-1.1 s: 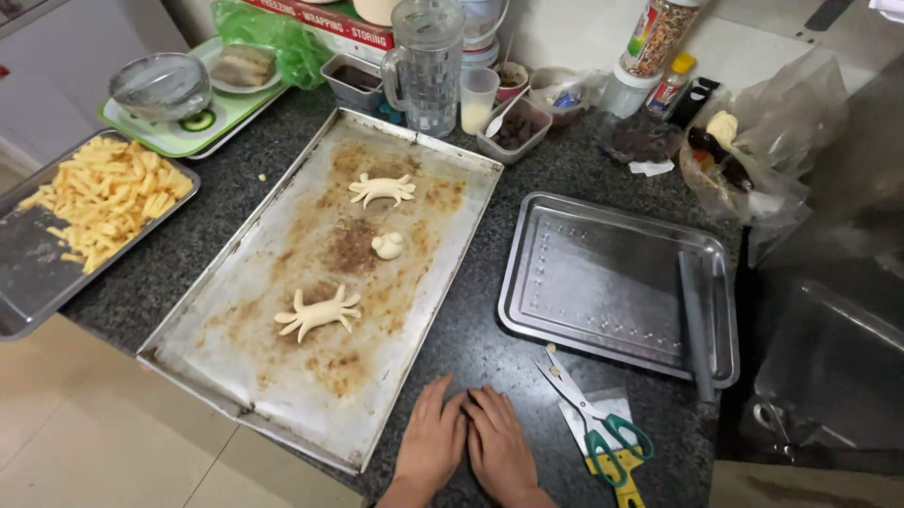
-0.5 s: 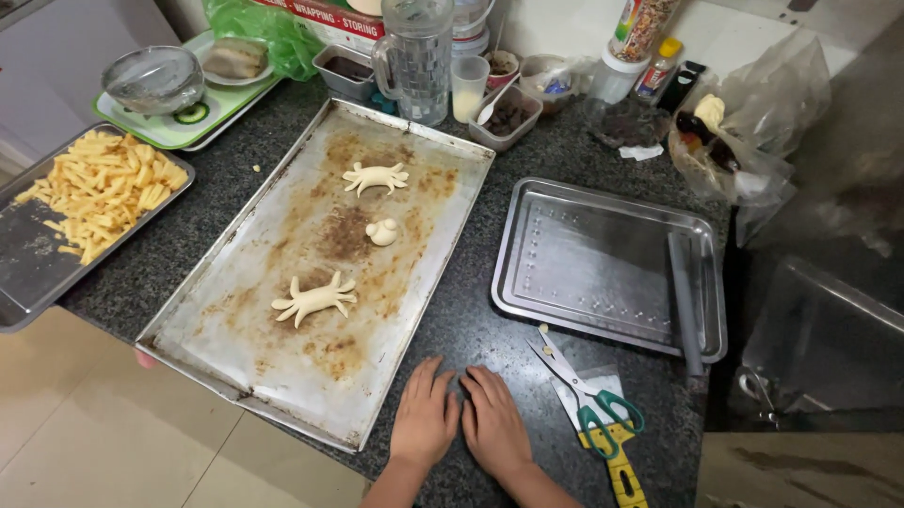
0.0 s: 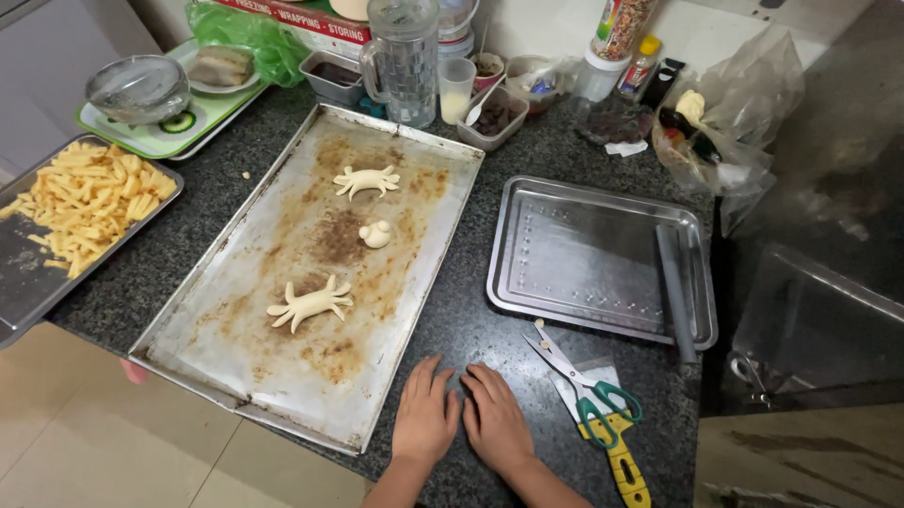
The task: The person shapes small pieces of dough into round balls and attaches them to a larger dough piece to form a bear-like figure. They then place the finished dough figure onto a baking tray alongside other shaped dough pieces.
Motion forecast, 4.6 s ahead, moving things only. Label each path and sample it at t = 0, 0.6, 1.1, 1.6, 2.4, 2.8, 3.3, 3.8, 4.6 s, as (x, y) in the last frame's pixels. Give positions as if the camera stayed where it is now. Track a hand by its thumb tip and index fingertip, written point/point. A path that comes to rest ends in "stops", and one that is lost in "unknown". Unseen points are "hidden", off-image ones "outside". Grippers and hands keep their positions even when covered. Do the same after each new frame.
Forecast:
dark chocolate piping bag: (696, 140) (696, 140) (696, 140) (696, 140) (696, 133) (689, 134) (553, 264) (474, 422) (525, 352)
left hand: (454, 392)/(452, 370) (453, 394)/(453, 371) (444, 370)/(447, 350) (406, 356)/(407, 324) (462, 366)/(455, 346) (458, 362)/(457, 337) (460, 363)/(443, 330) (457, 369)/(449, 348) (480, 392)/(471, 372)
right hand: (466, 400)/(461, 377) (467, 401)/(462, 377) (490, 382)/(480, 364) (578, 340)/(568, 326) (708, 180)/(699, 171) (691, 151)/(711, 172) (574, 291)/(565, 302) (497, 369)/(494, 352) (497, 350)/(513, 356)

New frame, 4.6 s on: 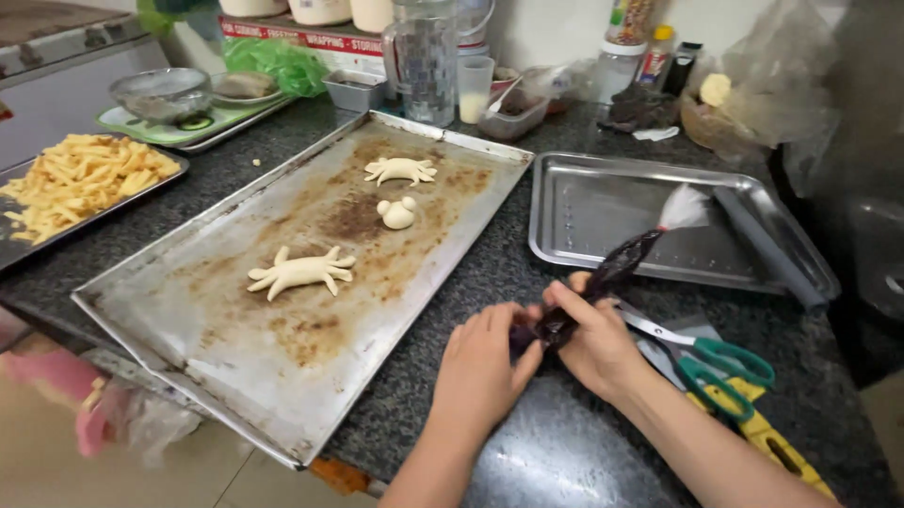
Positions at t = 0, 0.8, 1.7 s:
dark chocolate piping bag: (593, 288) (603, 336) (498, 228)
left hand: (538, 348)/(521, 321) (570, 419)/(562, 403) (385, 363)/(389, 369)
right hand: (554, 290)/(577, 295) (596, 292)/(587, 366) (529, 145)/(532, 213)

